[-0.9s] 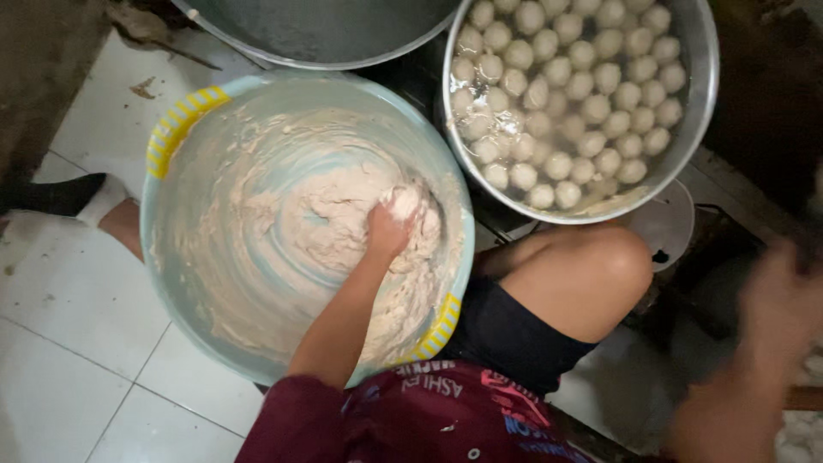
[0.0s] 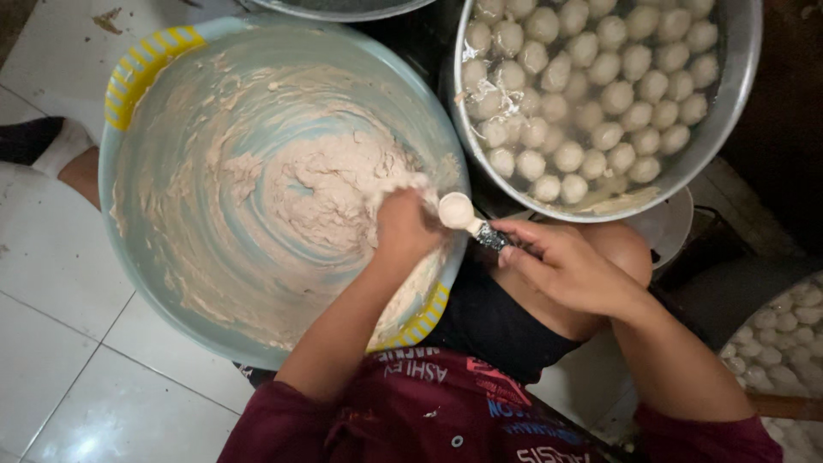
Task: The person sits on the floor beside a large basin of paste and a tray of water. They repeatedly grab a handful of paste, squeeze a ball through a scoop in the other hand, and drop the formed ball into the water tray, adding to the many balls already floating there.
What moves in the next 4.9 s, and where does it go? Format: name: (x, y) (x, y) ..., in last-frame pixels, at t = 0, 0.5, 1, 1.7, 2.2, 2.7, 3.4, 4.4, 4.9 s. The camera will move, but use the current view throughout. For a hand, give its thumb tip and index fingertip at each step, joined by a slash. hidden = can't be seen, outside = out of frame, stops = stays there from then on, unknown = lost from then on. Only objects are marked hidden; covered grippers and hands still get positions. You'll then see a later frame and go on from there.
white scoop with black handle: (478, 228) (634, 142) (477, 230) (539, 105) (483, 194) (525, 146) (481, 206) (638, 122) (483, 221)
handful of pale paste: (404, 189) (421, 191) (425, 199) (400, 178) (420, 185) (398, 178) (430, 185) (424, 180) (436, 189)
pale paste ball: (455, 210) (585, 115) hidden hidden hidden hidden hidden hidden hidden
pale paste ball: hidden hidden (453, 211) (512, 77) (500, 76) hidden hidden hidden hidden
pale paste ball: hidden hidden hidden hidden (439, 193) (506, 116) hidden hidden hidden
left hand: (440, 210)/(423, 208) (447, 196)/(436, 205) (469, 220)/(453, 211) (414, 172)/(397, 176) (463, 190)/(449, 188) (432, 192)/(412, 193) (469, 198)/(455, 190) (454, 184)/(439, 197) (472, 211)/(459, 200)
right hand: (508, 254)/(491, 225) (615, 170)/(624, 134) (504, 257)/(487, 224) (545, 138)/(544, 100) (512, 223)/(503, 186) (543, 188)/(529, 143) (506, 234)/(492, 192) (615, 170)/(624, 146) (511, 249)/(498, 220)

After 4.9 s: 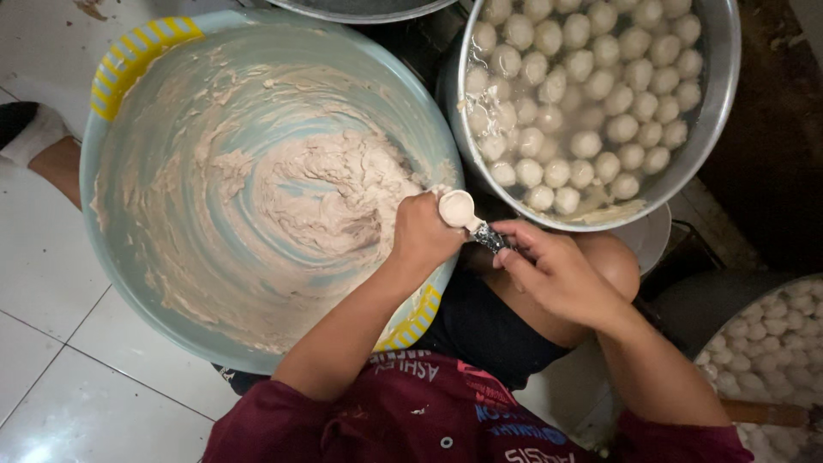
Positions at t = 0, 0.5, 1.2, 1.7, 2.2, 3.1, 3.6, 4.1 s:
white scoop with black handle: (477, 228) (604, 158) (478, 231) (604, 135) (492, 216) (576, 183) (481, 226) (590, 148)
handful of pale paste: (430, 194) (406, 194) (406, 191) (399, 199) (430, 202) (419, 199) (421, 189) (396, 185)
pale paste ball: (455, 207) (561, 132) hidden hidden hidden hidden hidden hidden
pale paste ball: hidden hidden hidden hidden hidden hidden (461, 205) (575, 119)
left hand: (464, 217)/(452, 206) (433, 193)/(421, 204) (447, 220)/(424, 217) (418, 204)/(412, 199) (468, 211)/(454, 209) (446, 198)/(432, 201) (461, 211)/(445, 206) (417, 188)/(396, 193)
right hand: (504, 256)/(492, 227) (605, 186)/(617, 154) (503, 258)/(487, 228) (610, 174)/(627, 143) (519, 249)/(513, 216) (574, 217)/(576, 182) (504, 255)/(489, 225) (591, 183)/(600, 149)

